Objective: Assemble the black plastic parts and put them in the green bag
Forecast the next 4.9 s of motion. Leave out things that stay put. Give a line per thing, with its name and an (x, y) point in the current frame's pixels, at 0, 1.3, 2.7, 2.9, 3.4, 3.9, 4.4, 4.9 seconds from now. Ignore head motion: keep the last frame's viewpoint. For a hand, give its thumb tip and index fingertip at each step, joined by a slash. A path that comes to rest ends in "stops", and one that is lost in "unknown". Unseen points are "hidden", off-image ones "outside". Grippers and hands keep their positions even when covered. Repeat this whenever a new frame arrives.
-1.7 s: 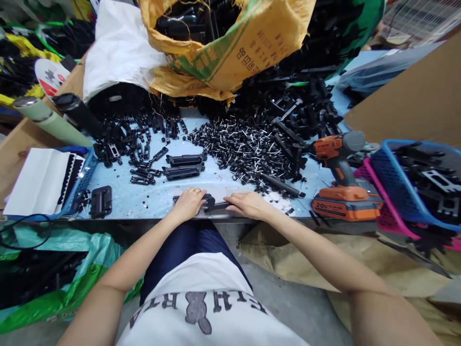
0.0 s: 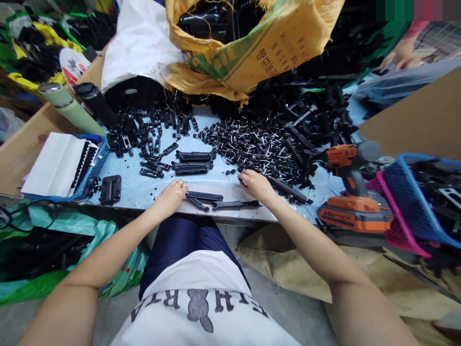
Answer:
black hinged plastic bracket: (203, 197) (216, 198) (202, 171) stops
long black plastic strip: (236, 204) (228, 204) (203, 174) stops
small black plastic link: hidden hidden hidden (176, 143) (198, 189) (198, 187) (209, 188) (211, 186)
wide black plastic channel piece: hidden hidden hidden hidden (223, 139) (223, 186) (220, 195) (216, 189)
left hand: (180, 191)/(187, 195) (215, 203)/(208, 195) (170, 149)/(170, 147) (174, 152)/(174, 145) (193, 191)/(195, 186) (196, 192)/(198, 185) (207, 193)/(209, 183) (209, 190)/(213, 180)
right hand: (241, 182)/(239, 181) (228, 208)/(236, 199) (224, 117)/(224, 118) (224, 115)/(225, 117) (235, 154)/(231, 150) (224, 191)/(224, 180) (218, 188)/(210, 177) (216, 195)/(213, 177)

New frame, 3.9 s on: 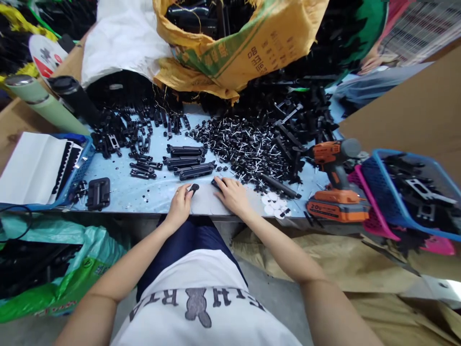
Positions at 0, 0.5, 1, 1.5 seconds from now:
small black plastic link: (193, 188) (205, 189) (207, 187) (208, 197)
wide black plastic channel piece: (218, 185) (216, 195) (212, 190) (221, 200)
left hand: (191, 193)/(192, 186) (202, 194)/(204, 184) (205, 192)/(208, 181) (205, 197)/(215, 194)
right hand: (219, 191)/(218, 179) (214, 189)/(205, 177) (212, 196)/(208, 178) (286, 149)/(288, 138)

